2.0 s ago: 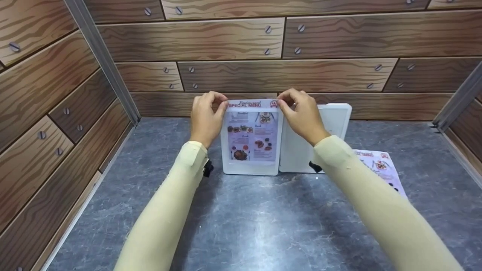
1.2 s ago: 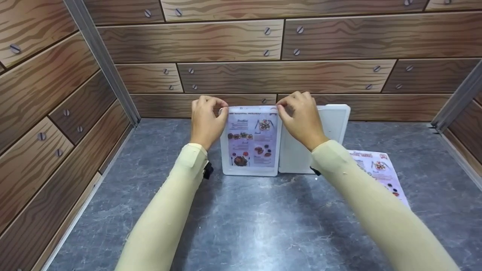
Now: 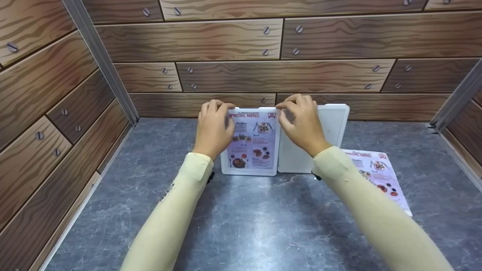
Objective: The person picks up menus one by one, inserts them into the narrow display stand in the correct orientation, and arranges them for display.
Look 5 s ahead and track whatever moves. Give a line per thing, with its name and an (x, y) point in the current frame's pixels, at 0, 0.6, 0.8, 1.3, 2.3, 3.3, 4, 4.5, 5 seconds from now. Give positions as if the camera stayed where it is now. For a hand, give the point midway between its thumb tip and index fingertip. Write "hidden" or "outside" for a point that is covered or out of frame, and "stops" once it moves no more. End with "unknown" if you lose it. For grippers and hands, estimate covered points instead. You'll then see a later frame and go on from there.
printed menu sheet: (251, 141) (250, 141) (250, 141) (250, 141) (250, 141) (248, 142) (234, 140) (226, 139) (227, 139)
white display stand: (250, 142) (250, 142) (250, 142) (250, 142) (249, 142) (248, 142) (233, 140) (225, 140) (226, 139)
left hand: (240, 117) (235, 132) (235, 136) (235, 137) (229, 146) (234, 156) (220, 154) (213, 154) (215, 136)
right hand: (286, 114) (319, 135) (335, 142) (343, 152) (344, 156) stops

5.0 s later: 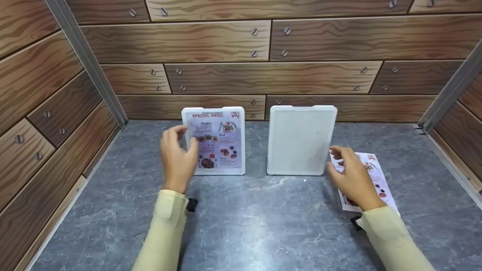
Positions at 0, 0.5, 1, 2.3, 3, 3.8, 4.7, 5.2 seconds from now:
white display stand: (300, 141) (300, 141) (299, 141) (298, 141) (291, 143) stops
printed menu sheet: (373, 178) (373, 178) (373, 178) (373, 178) (373, 178) (373, 178) (363, 182) (362, 182)
left hand: (202, 138) (263, 161) (276, 167) (279, 171) (273, 169) (272, 167) (289, 193) (292, 196)
right hand: (334, 158) (331, 161) (329, 165) (325, 167) (318, 170) (341, 174) (372, 188) (373, 188)

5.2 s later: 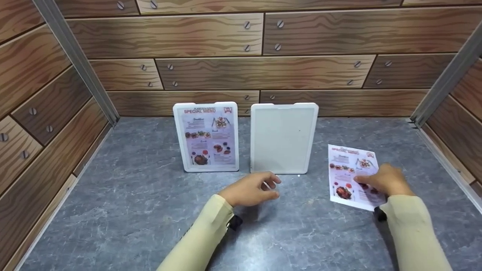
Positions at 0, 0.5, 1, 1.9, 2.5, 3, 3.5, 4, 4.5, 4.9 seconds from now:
printed menu sheet: (355, 176) (346, 179) (340, 186) (339, 181) (343, 162) (353, 152) (353, 147) (336, 149) (310, 156) (300, 161)
left hand: (286, 191) (286, 191) (292, 190) (293, 179) (284, 165) (280, 159) (280, 160) (279, 160) (279, 158) (283, 160)
right hand: (367, 182) (364, 177) (356, 185) (354, 181) (364, 154) (381, 146) (380, 143) (362, 145) (335, 149) (325, 154)

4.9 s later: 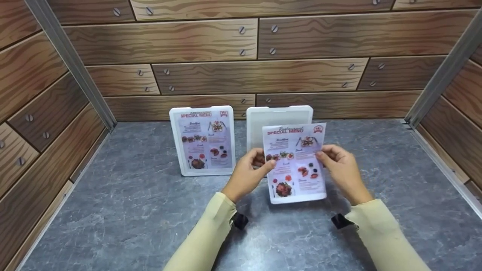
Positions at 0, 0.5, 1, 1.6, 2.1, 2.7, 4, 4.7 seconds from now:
printed menu sheet: (295, 163) (291, 164) (284, 159) (277, 154) (277, 156) (282, 151) (292, 152) (286, 138)
left hand: (280, 163) (280, 166) (276, 162) (265, 161) (266, 158) (265, 156) (272, 163) (267, 156)
right hand: (321, 156) (316, 157) (313, 158) (309, 162) (308, 163) (312, 160) (319, 155) (309, 161)

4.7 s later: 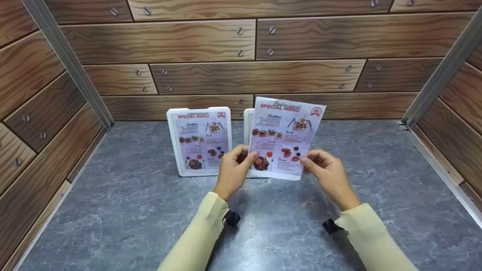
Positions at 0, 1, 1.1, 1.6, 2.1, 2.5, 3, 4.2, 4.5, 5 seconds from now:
printed menu sheet: (283, 139) (294, 134) (294, 134) (289, 128) (289, 109) (291, 77) (296, 58) (287, 77) (282, 78) (280, 76)
left hand: (264, 157) (266, 157) (265, 157) (265, 157) (264, 148) (263, 122) (262, 103) (258, 99) (255, 92) (257, 89)
right hand: (306, 162) (320, 148) (318, 148) (315, 135) (315, 117) (317, 89) (318, 72) (309, 84) (306, 84) (308, 80)

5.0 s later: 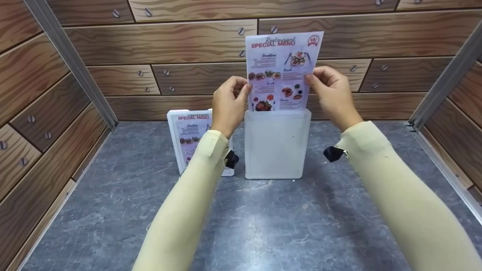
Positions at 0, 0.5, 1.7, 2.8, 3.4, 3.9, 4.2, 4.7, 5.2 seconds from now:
printed menu sheet: (281, 78) (283, 84) (282, 101) (277, 119) (276, 124) (275, 129) (275, 133) (276, 135) (276, 138)
left hand: (257, 90) (260, 96) (260, 107) (257, 101) (257, 106) (259, 102) (259, 105) (260, 108) (260, 111)
right hand: (309, 81) (310, 89) (311, 94) (307, 97) (307, 97) (306, 104) (305, 107) (306, 103) (307, 108)

